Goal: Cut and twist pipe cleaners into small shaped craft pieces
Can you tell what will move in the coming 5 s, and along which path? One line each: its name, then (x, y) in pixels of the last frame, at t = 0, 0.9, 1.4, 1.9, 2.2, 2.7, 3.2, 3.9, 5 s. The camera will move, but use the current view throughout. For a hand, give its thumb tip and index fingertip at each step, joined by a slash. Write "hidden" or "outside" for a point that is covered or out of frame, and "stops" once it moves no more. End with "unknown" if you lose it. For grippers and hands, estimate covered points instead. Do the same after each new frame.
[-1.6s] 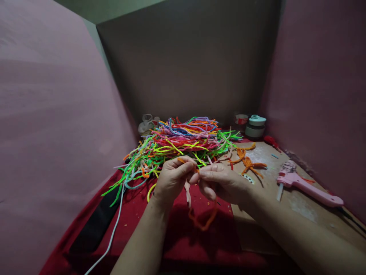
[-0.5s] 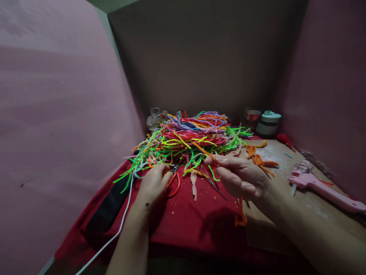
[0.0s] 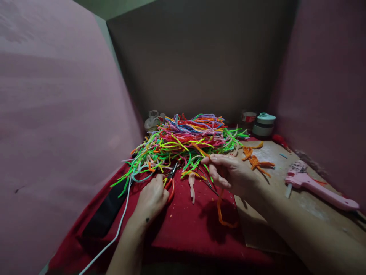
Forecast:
orange pipe cleaner: (220, 199) (218, 192) (219, 188) (219, 189) (218, 189) (218, 190) (220, 191) (220, 194) (227, 199)
scissors with red and yellow handles: (171, 180) (170, 187) (190, 179) (191, 180) (190, 180) (189, 181) (191, 184) (192, 189) (190, 190)
left hand: (163, 188)/(165, 182) (169, 196)/(174, 180) (183, 182)/(188, 167) (182, 184)/(187, 170) (181, 183)/(186, 170) (180, 186)/(185, 172) (184, 189)/(189, 176) (187, 195)/(192, 181) (188, 192)/(189, 182)

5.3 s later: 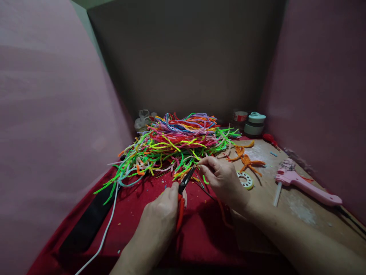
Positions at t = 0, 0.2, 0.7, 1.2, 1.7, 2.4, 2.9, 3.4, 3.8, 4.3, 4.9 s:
orange pipe cleaner: (221, 204) (219, 203) (219, 203) (220, 205) (225, 212) (225, 211) (229, 216) stops
scissors with red and yellow handles: (180, 193) (181, 193) (181, 192) (183, 194) (182, 191) (170, 191) (178, 198) (178, 199) (180, 199) (180, 199) (183, 196)
left hand: (176, 197)/(178, 185) (178, 197)/(179, 186) (172, 198)/(178, 186) (178, 200)/(181, 189) (175, 197)/(178, 186) (165, 199)/(174, 180) (163, 208)/(173, 191) (165, 209)/(174, 195) (167, 208)/(173, 197) (174, 207)/(179, 196) (175, 205)/(179, 193)

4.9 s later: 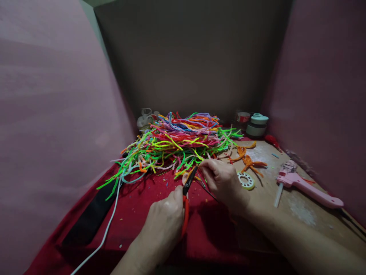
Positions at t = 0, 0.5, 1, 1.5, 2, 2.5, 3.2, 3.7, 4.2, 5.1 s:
orange pipe cleaner: (231, 216) (232, 216) (227, 205) (221, 202) (208, 195) (210, 183) (205, 198) (206, 202) (211, 209) (216, 207)
scissors with red and yellow handles: (185, 194) (183, 194) (186, 196) (175, 176) (178, 176) (179, 191) (185, 195) (183, 198) (184, 201) (185, 204)
left hand: (177, 202)/(181, 191) (174, 199)/(178, 188) (187, 204)/(189, 199) (194, 182)/(185, 167) (196, 183)/(187, 168) (174, 197)/(181, 181) (179, 201)/(191, 183) (179, 201)/(189, 185) (177, 205)/(191, 188) (179, 209)/(191, 197)
right hand: (203, 169)/(200, 172) (202, 170)/(200, 173) (201, 167)/(199, 170) (197, 173)/(197, 173) (194, 176)/(194, 177) (198, 172)/(201, 173) (198, 184)/(197, 182) (200, 188)/(198, 187) (202, 192)/(201, 190) (204, 192)/(204, 191)

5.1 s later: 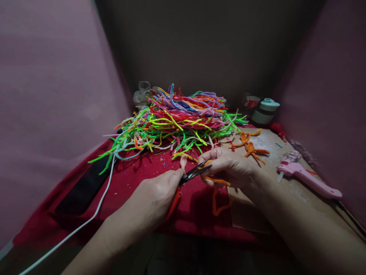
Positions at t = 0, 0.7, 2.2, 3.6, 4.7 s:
orange pipe cleaner: (216, 189) (207, 182) (197, 141) (191, 145) (181, 133)
scissors with red and yellow handles: (181, 184) (160, 158) stops
left hand: (174, 188)/(188, 178) (159, 164)/(158, 161) (187, 122)/(189, 129) (177, 126)/(179, 131) (187, 133)/(194, 134)
right hand: (205, 174)/(204, 173) (203, 146)/(200, 155) (199, 147)/(195, 152) (197, 150)/(197, 157) (197, 151)/(200, 157)

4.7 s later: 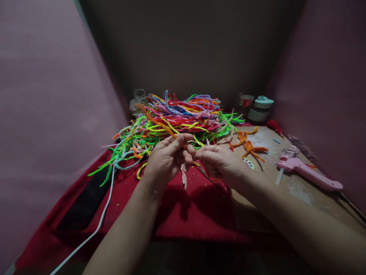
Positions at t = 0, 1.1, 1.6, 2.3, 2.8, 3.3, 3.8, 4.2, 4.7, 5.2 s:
orange pipe cleaner: (178, 139) (148, 135) (139, 125) (135, 124) (153, 142) (154, 140) (163, 134) (193, 139) (199, 147) (200, 149)
left hand: (183, 138)/(191, 138) (142, 126)/(149, 125) (156, 126)/(163, 126) (154, 127)/(161, 126) (143, 125)/(150, 126) (140, 124)/(148, 123) (153, 126)/(156, 128) (181, 136)/(179, 137) (195, 145)/(193, 148) (200, 147)/(199, 140)
right hand: (195, 155)/(199, 161) (198, 161)/(197, 163) (198, 156)/(192, 161) (192, 169)/(191, 175) (197, 166)/(199, 171) (198, 164)/(199, 169) (208, 145)/(203, 145) (202, 144)/(195, 145) (205, 145)/(205, 149) (200, 166)/(200, 173)

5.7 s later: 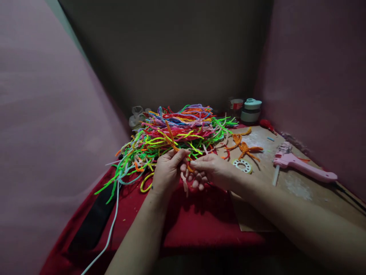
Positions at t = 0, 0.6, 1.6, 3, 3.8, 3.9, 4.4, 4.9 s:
orange pipe cleaner: (186, 161) (185, 159) (186, 156) (187, 162) (188, 161) (188, 161) (194, 157) (192, 158)
left hand: (187, 150)/(190, 153) (187, 152)/(188, 154) (188, 160)/(190, 153) (187, 156)/(184, 159) (191, 159)/(188, 163) (191, 159)/(188, 164) (190, 163)/(193, 149) (193, 161)/(190, 164)
right hand: (191, 166)/(190, 174) (190, 169)/(191, 169) (191, 165)/(191, 169) (189, 168)/(188, 176) (192, 168)/(193, 172) (191, 167)/(193, 171) (195, 164)/(196, 166) (194, 165)/(195, 167)

